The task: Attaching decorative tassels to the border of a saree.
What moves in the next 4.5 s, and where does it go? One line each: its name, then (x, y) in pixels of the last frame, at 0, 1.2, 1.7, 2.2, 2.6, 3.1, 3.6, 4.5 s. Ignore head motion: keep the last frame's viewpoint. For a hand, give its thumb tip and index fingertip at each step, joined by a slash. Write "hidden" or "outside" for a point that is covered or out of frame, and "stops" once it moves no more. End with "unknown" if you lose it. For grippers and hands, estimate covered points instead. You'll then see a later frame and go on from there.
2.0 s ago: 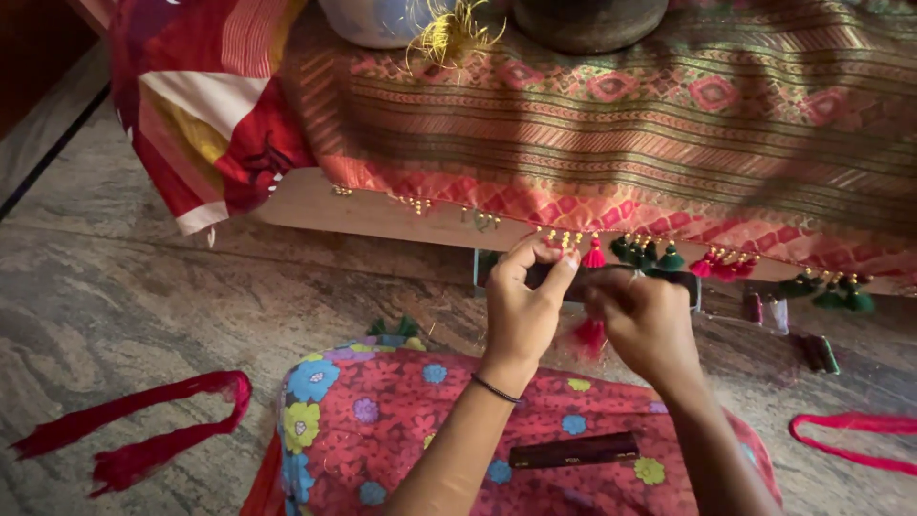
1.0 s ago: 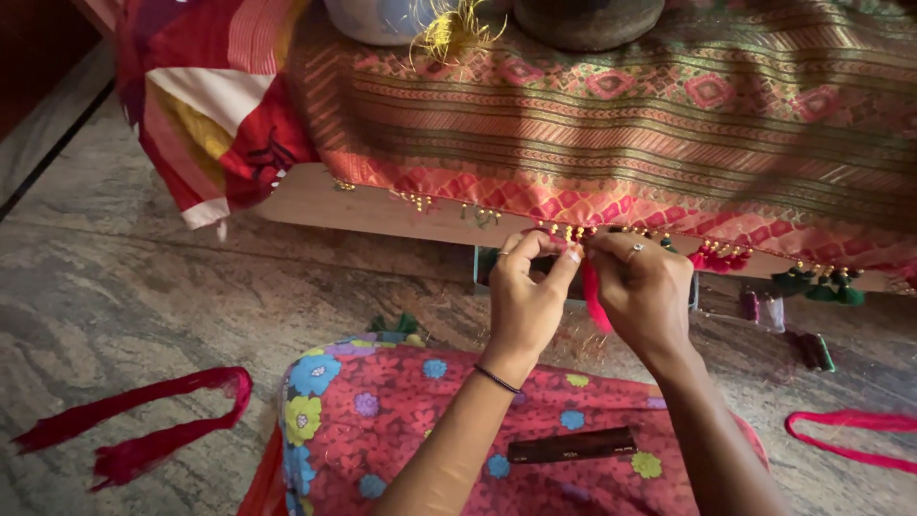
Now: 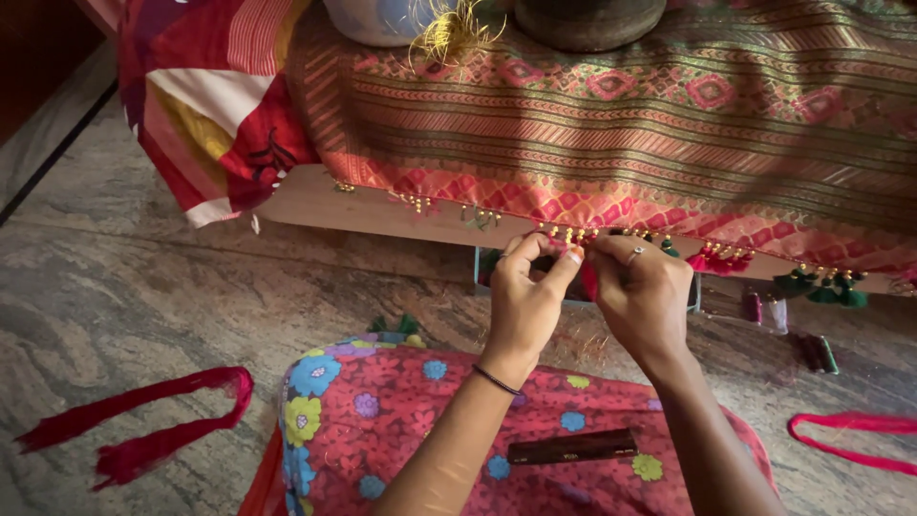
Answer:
red silk thread tassel bunch: (589, 282) (585, 273) (572, 325) (569, 314) (587, 266) (569, 268) (599, 276) (598, 268)
left hand: (574, 251)/(566, 257) (574, 251)/(567, 255) (576, 252)/(570, 259) (580, 256)/(569, 266) (579, 261)/(563, 264) (586, 258)/(578, 239) (621, 265)/(628, 237) (597, 242)/(631, 229)
right hand: (596, 252)/(598, 237) (596, 253)/(596, 239) (580, 264)/(576, 253) (586, 259)/(583, 253) (605, 266)/(642, 228) (629, 249)/(610, 243) (654, 240)/(647, 233) (627, 211)/(631, 213)

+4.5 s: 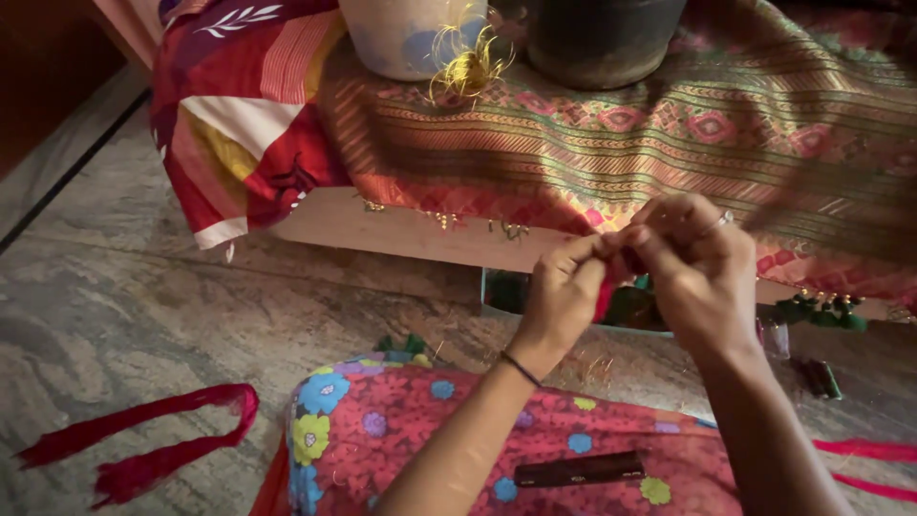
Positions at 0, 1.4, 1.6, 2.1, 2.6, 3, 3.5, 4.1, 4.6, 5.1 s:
red silk thread tassel bunch: (608, 284) (617, 212) (616, 206) (624, 204) (595, 315) (588, 293) (595, 292) (592, 297) (608, 300) (601, 303)
left hand: (606, 260)/(638, 249) (596, 250)/(617, 258) (598, 253)/(617, 257) (602, 262)/(619, 233) (588, 274)/(576, 273) (585, 280)/(569, 282) (577, 288)/(567, 281) (524, 322)/(521, 305) (589, 275)/(590, 271) (594, 259)/(610, 272)
right hand: (635, 232)/(639, 233) (672, 104)/(680, 95) (671, 99)/(680, 94) (693, 87)/(706, 79) (621, 370)/(619, 370) (622, 269)/(607, 268) (605, 282)/(583, 288) (598, 287)/(582, 293) (620, 285)/(604, 288) (615, 287)/(600, 294)

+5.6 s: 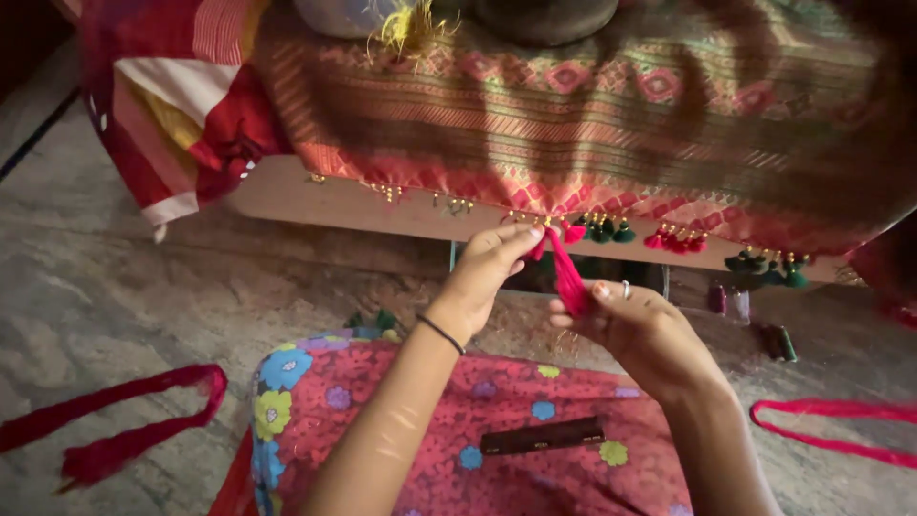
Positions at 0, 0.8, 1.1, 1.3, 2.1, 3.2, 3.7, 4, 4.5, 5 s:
red silk thread tassel bunch: (566, 274) (552, 256) (551, 264) (553, 265) (551, 264) (549, 265) (555, 266) (554, 267) (552, 255) (556, 260)
dark brown comb: (543, 436) (543, 436) (543, 436) (543, 436) (543, 436) (536, 403) (629, 261) (618, 240) (657, 305) (650, 281)
left hand: (532, 236)/(547, 237) (549, 245)/(565, 239) (548, 253)/(561, 252) (536, 256)/(516, 240) (554, 231)/(570, 231) (554, 228)/(573, 234) (554, 228)/(569, 233) (553, 226)/(566, 234) (563, 223)/(577, 229) (566, 232)/(572, 236)
right hand: (602, 286)/(571, 292) (580, 290)/(572, 271) (558, 236)/(538, 239) (558, 244)/(540, 250) (557, 250)/(539, 247) (565, 411)/(543, 395) (656, 267)/(623, 244) (638, 261)/(614, 232) (635, 285)/(618, 269) (642, 260)/(610, 251)

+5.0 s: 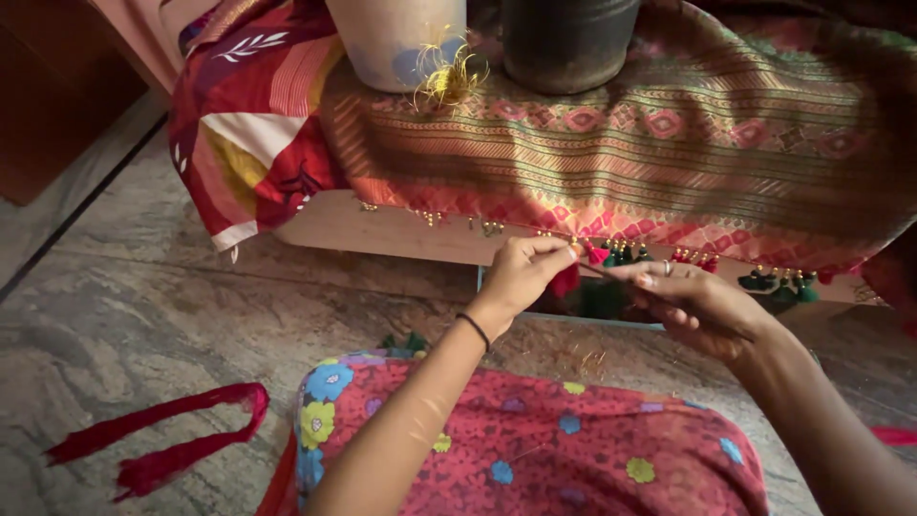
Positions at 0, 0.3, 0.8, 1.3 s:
dark brown comb: (639, 290) (637, 300) (550, 491) (550, 491)
left hand: (573, 252)/(579, 256) (564, 249)/(580, 254) (560, 268)/(570, 277) (558, 292)/(546, 290)
right hand: (645, 278)/(615, 270) (637, 293)/(614, 289) (591, 410)/(587, 407) (560, 277)/(544, 282)

